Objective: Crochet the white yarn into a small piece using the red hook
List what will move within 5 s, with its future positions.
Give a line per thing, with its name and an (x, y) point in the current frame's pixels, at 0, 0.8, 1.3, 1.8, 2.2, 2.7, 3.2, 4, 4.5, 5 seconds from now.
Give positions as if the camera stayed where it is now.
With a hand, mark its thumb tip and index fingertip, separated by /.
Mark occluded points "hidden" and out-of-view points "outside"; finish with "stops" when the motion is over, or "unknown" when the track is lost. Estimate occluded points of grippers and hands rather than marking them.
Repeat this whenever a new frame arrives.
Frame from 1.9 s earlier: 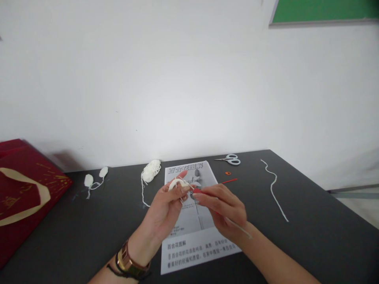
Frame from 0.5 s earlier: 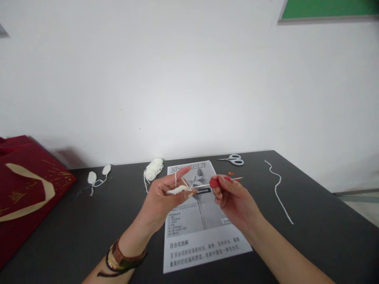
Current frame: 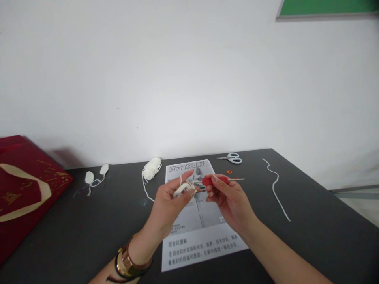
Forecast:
red-handled crochet hook: (213, 181) (211, 184) (213, 182) (212, 182) (213, 194) (212, 183) (224, 182) (228, 196) (209, 220) (209, 211)
white crochet piece in progress: (184, 188) (187, 193) (185, 191) (185, 190) (187, 188) (188, 192) (190, 203) (188, 199) (184, 188) (178, 186)
left hand: (197, 189)/(193, 170) (198, 192)/(188, 167) (197, 188)/(186, 167) (192, 188)/(189, 170) (193, 185)/(183, 167) (195, 194)/(195, 175) (200, 206)/(202, 193) (198, 199)/(197, 184) (193, 185)/(182, 170) (187, 181)/(181, 167)
right hand: (212, 176)/(207, 178) (209, 179)/(203, 183) (210, 178)/(205, 180) (210, 177)/(205, 180) (206, 193)/(199, 187) (214, 179)/(207, 181) (222, 179)/(219, 185) (216, 198)/(210, 199) (204, 220)/(192, 209) (210, 212)/(195, 205)

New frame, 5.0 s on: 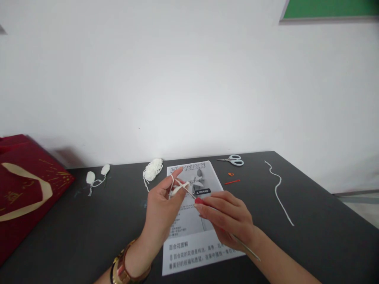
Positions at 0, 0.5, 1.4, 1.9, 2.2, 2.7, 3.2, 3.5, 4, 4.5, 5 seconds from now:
red-handled crochet hook: (212, 215) (223, 202) (224, 188) (218, 190) (216, 190) (215, 188) (218, 186) (218, 197) (218, 186) (217, 192) (215, 190)
white crochet piece in progress: (179, 189) (182, 192) (196, 216) (197, 208) (194, 201) (192, 199) (186, 194) (183, 194) (190, 195) (188, 194) (187, 192)
left hand: (189, 184)/(183, 169) (189, 189)/(184, 171) (206, 228)/(205, 223) (209, 213)/(212, 192) (204, 200)/(204, 183) (202, 200)/(200, 182) (194, 191)/(186, 171) (191, 188)/(170, 165) (197, 192)/(181, 165) (195, 189)/(181, 167) (194, 192)/(188, 172)
right hand: (213, 217)/(198, 209) (215, 202)/(207, 197) (217, 174)/(220, 192) (212, 178)/(216, 191) (211, 178)/(212, 187) (216, 177)/(213, 184) (217, 180)/(213, 182) (211, 194)/(208, 191) (218, 179)/(211, 185) (211, 193)/(206, 189) (211, 191)/(207, 186)

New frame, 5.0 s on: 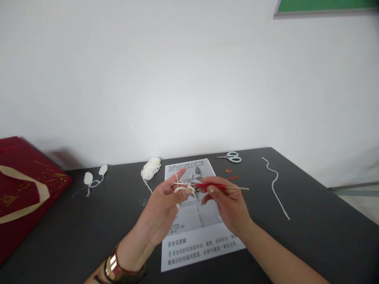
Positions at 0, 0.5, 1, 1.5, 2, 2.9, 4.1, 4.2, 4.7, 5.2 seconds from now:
red-handled crochet hook: (211, 186) (214, 182) (224, 180) (227, 182) (220, 203) (216, 204) (208, 183) (208, 183) (210, 182) (217, 181)
white crochet piece in progress: (184, 189) (188, 198) (189, 202) (189, 203) (185, 194) (177, 185) (188, 190) (188, 191) (189, 194) (190, 201)
left hand: (190, 189)/(185, 169) (199, 198)/(191, 174) (201, 205)/(199, 182) (199, 203)/(196, 180) (197, 194)/(184, 174) (184, 181)/(168, 166) (194, 189)/(186, 167) (195, 190)/(186, 166) (197, 193)/(190, 169) (201, 202)/(195, 175)
right hand: (208, 187)/(203, 182) (217, 174)/(210, 182) (224, 173)/(222, 182) (225, 178)/(222, 187) (211, 204)/(208, 205) (208, 201)/(201, 194) (210, 177)/(203, 180) (208, 179)/(203, 180) (212, 175)/(207, 180) (217, 173)/(215, 180)

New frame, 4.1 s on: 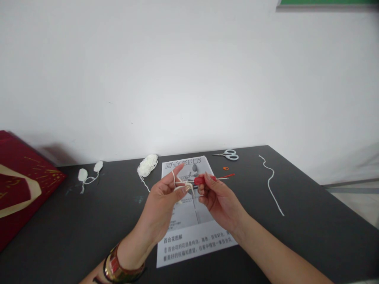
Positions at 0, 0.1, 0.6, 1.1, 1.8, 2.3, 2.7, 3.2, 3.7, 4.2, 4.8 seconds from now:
red-handled crochet hook: (204, 180) (204, 180) (205, 179) (212, 178) (222, 178) (223, 181) (220, 190) (206, 182) (207, 183) (210, 180) (226, 180)
white crochet piece in progress: (184, 187) (184, 188) (184, 191) (185, 198) (186, 203) (186, 203) (183, 198) stops
left hand: (189, 186)/(182, 164) (190, 187)/(182, 163) (192, 190)/(186, 166) (196, 199)/(191, 171) (197, 204)/(198, 184) (197, 203)/(196, 202) (196, 199)/(190, 175) (193, 196)/(184, 168) (195, 194)/(186, 170) (195, 194)/(186, 170) (193, 193)/(182, 169)
right hand: (205, 174)/(199, 177) (204, 176)/(199, 177) (208, 172)/(203, 177) (212, 170)/(211, 177) (220, 172)/(218, 180) (219, 178)/(215, 187) (213, 189)/(209, 194) (208, 172)/(206, 179) (206, 174)/(205, 180) (210, 170)/(209, 177) (226, 174)/(220, 181)

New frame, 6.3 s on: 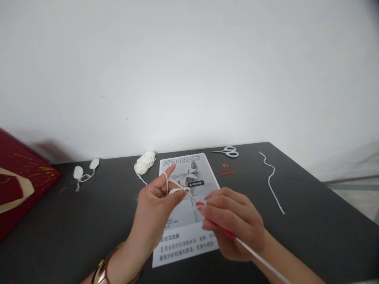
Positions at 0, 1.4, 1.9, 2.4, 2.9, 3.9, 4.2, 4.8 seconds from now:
red-handled crochet hook: (216, 222) (202, 205) (205, 206) (199, 213) (222, 196) (206, 175) (209, 175) (208, 180)
white crochet piece in progress: (179, 191) (171, 182) (170, 182) (170, 182) (173, 183) (175, 182) stops
left hand: (188, 187)/(174, 165) (179, 179)/(164, 156) (179, 179)/(161, 152) (178, 178)/(162, 152) (183, 183)/(173, 156) (184, 182)/(178, 160) (184, 183)/(182, 161) (187, 181)/(175, 162)
right hand: (206, 221)/(195, 214) (202, 208)/(187, 201) (201, 207)/(189, 199) (197, 214)/(186, 204) (212, 197)/(204, 193) (207, 169)/(202, 174) (208, 169)/(203, 174) (205, 177)/(200, 176)

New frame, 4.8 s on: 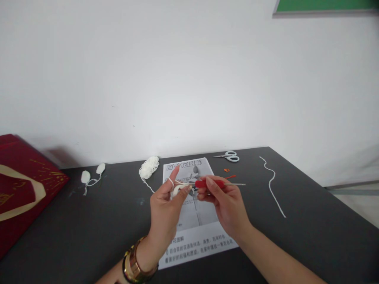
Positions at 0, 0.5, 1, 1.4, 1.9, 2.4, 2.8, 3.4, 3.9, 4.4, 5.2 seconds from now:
red-handled crochet hook: (209, 184) (212, 192) (220, 187) (222, 186) (217, 178) (208, 182) (206, 182) (207, 183) (207, 183) (209, 185) (216, 186)
white crochet piece in progress: (181, 187) (176, 182) (172, 183) (169, 185) (173, 188) (180, 187) (180, 187) (179, 189) (183, 191) (187, 192) (195, 196)
left hand: (190, 185)/(179, 167) (184, 184)/(182, 164) (180, 183)/(175, 159) (180, 190)/(179, 163) (185, 189)/(182, 167) (190, 189)/(182, 167) (191, 192)/(180, 167) (189, 191)/(187, 173) (190, 194)/(185, 170) (193, 193)/(186, 171) (193, 196)/(190, 172)
right hand: (207, 181)/(202, 180) (206, 193)/(199, 188) (216, 188)/(211, 183) (220, 186)/(214, 184) (217, 173)/(211, 176) (208, 176)/(203, 178) (207, 176)/(203, 179) (208, 177)/(203, 181) (208, 177)/(203, 182) (205, 186)/(203, 182) (202, 193)/(205, 186)

